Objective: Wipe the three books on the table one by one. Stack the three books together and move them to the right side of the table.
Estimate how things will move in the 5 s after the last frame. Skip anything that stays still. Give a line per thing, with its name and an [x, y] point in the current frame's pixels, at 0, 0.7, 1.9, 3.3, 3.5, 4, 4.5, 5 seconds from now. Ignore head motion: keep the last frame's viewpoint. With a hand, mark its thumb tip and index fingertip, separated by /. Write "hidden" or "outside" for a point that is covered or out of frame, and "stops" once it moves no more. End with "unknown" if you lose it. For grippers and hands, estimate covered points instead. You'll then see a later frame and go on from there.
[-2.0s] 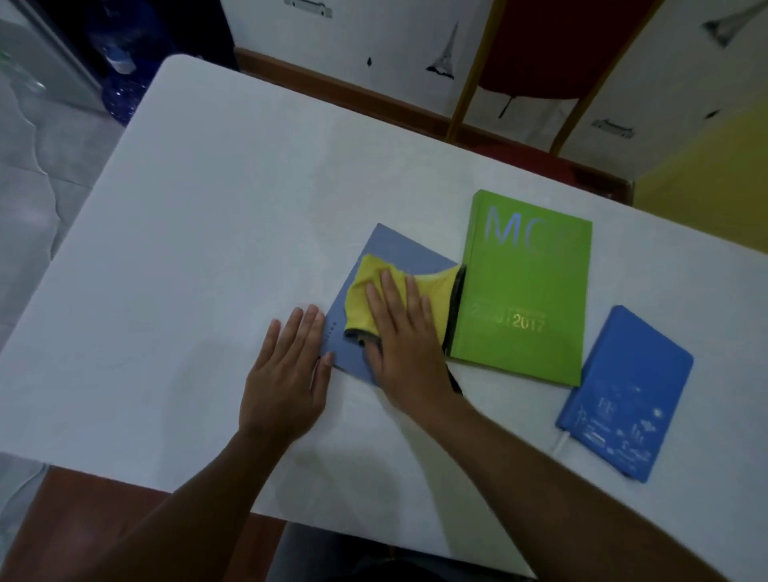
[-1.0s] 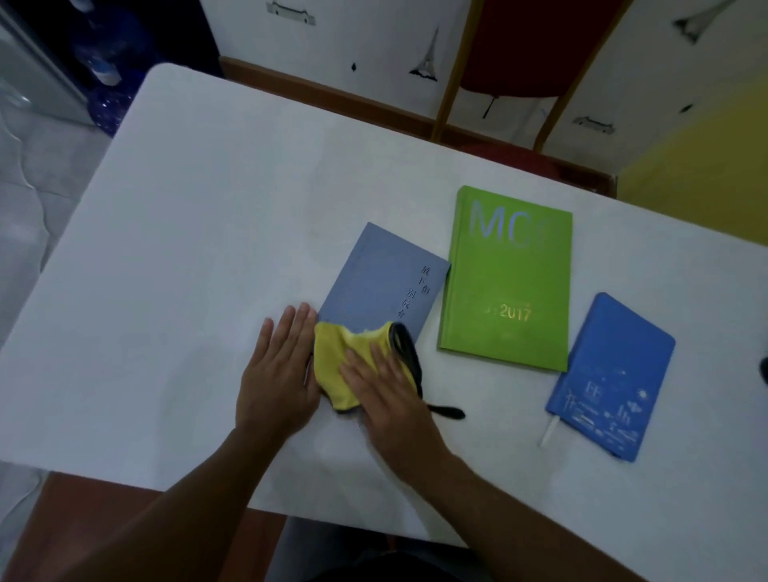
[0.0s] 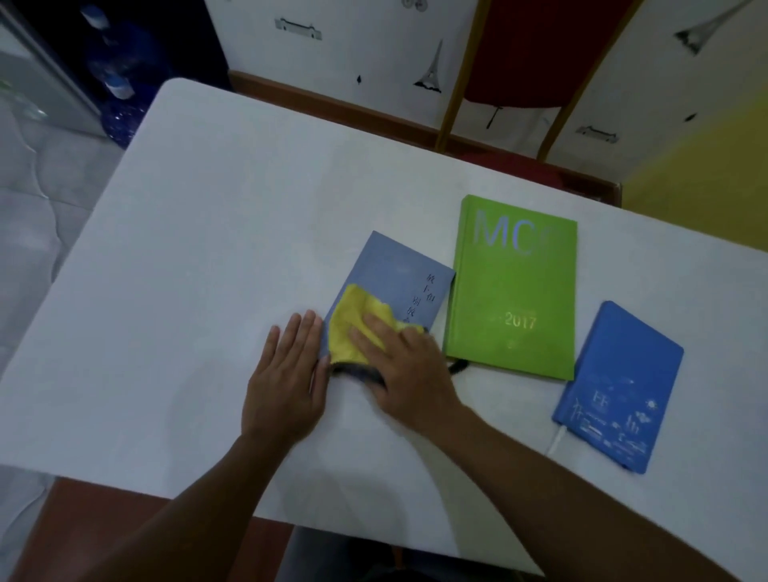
yellow cloth with black trim: [372, 334] [403, 256] [518, 385] [496, 467] stops
bright blue patterned notebook: [620, 385] [620, 385] [620, 385] [632, 384] [637, 388] [645, 363] [534, 294] [524, 290]
left hand: [321, 359]/[313, 320] [324, 360]/[313, 320] [475, 389]/[487, 359] [606, 438]/[600, 398] [606, 436]/[599, 397] [608, 402]/[612, 379] [513, 339]/[508, 314] [478, 324]/[480, 297]
right hand: [358, 368]/[355, 327] [383, 286]/[388, 247] [553, 418]/[533, 376] [621, 423]/[655, 400] [640, 425]/[667, 401] [678, 384]/[679, 363] [560, 322]/[556, 312] [536, 323]/[565, 303]

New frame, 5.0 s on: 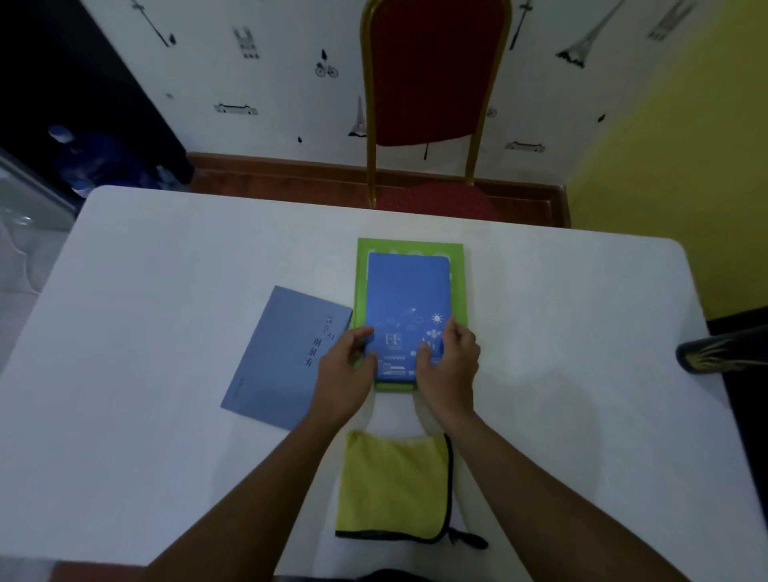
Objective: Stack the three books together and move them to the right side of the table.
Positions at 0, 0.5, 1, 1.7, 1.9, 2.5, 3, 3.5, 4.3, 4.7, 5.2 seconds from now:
grey-blue paperback book: [288, 356] [297, 358] [287, 359] [398, 306] [413, 313] [410, 315] [409, 319] [415, 319] [421, 346] [419, 343] [437, 338]
bright blue patterned notebook: [409, 316] [405, 318] [405, 318] [405, 318] hidden hidden hidden hidden [427, 306] [424, 306] [449, 272]
large green MCC book: [409, 312] [409, 312] [409, 312] [409, 312] [409, 312] [409, 312] [409, 318] [409, 311] [432, 304] [431, 302] [444, 300]
left hand: [370, 354]/[370, 329] [274, 376]/[257, 352] [250, 354]/[245, 349] [359, 307]/[360, 286] [375, 319]/[371, 295] [365, 319]/[342, 301] [414, 297]/[366, 313] [409, 311]/[366, 292] [394, 351]/[369, 294] [390, 347]/[372, 300] [420, 339]/[389, 300]
right hand: [425, 344]/[453, 320] [302, 406]/[324, 361] [288, 418]/[326, 367] [419, 334]/[454, 301] [431, 339]/[463, 305] [441, 328]/[477, 309] [431, 326]/[471, 309] [437, 333]/[483, 301] [443, 361]/[488, 311] [440, 357]/[481, 312] [465, 351]/[504, 311]

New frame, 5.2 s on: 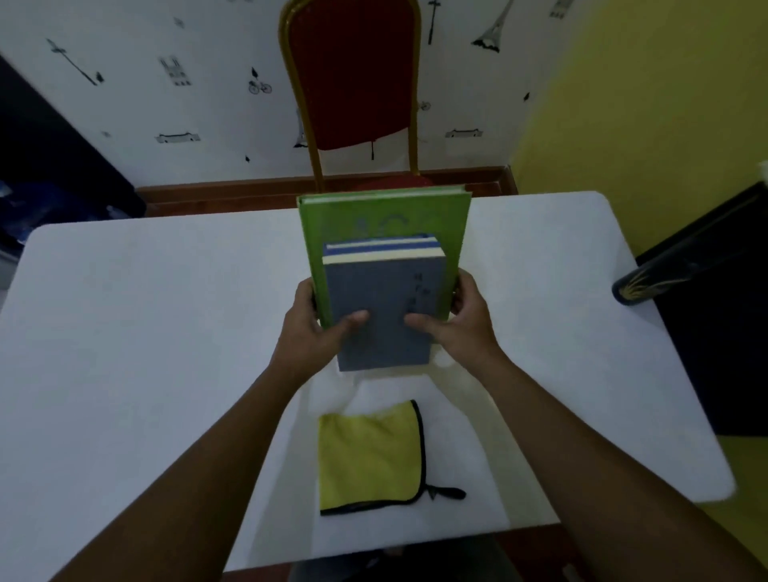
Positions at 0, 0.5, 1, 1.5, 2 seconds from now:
grey-blue paperback book: [384, 310] [535, 327] [582, 326] [573, 329] [576, 329]
large green MCC book: [385, 274] [530, 314] [576, 313] [566, 318] [573, 319]
left hand: [365, 311]/[333, 281] [513, 323]/[493, 313] [567, 319]/[532, 320] [545, 323]/[516, 316] [544, 319]/[518, 301]
right hand: [409, 315]/[440, 274] [560, 323]/[564, 311] [604, 315]/[605, 307] [594, 314]/[600, 318] [608, 313]/[622, 303]

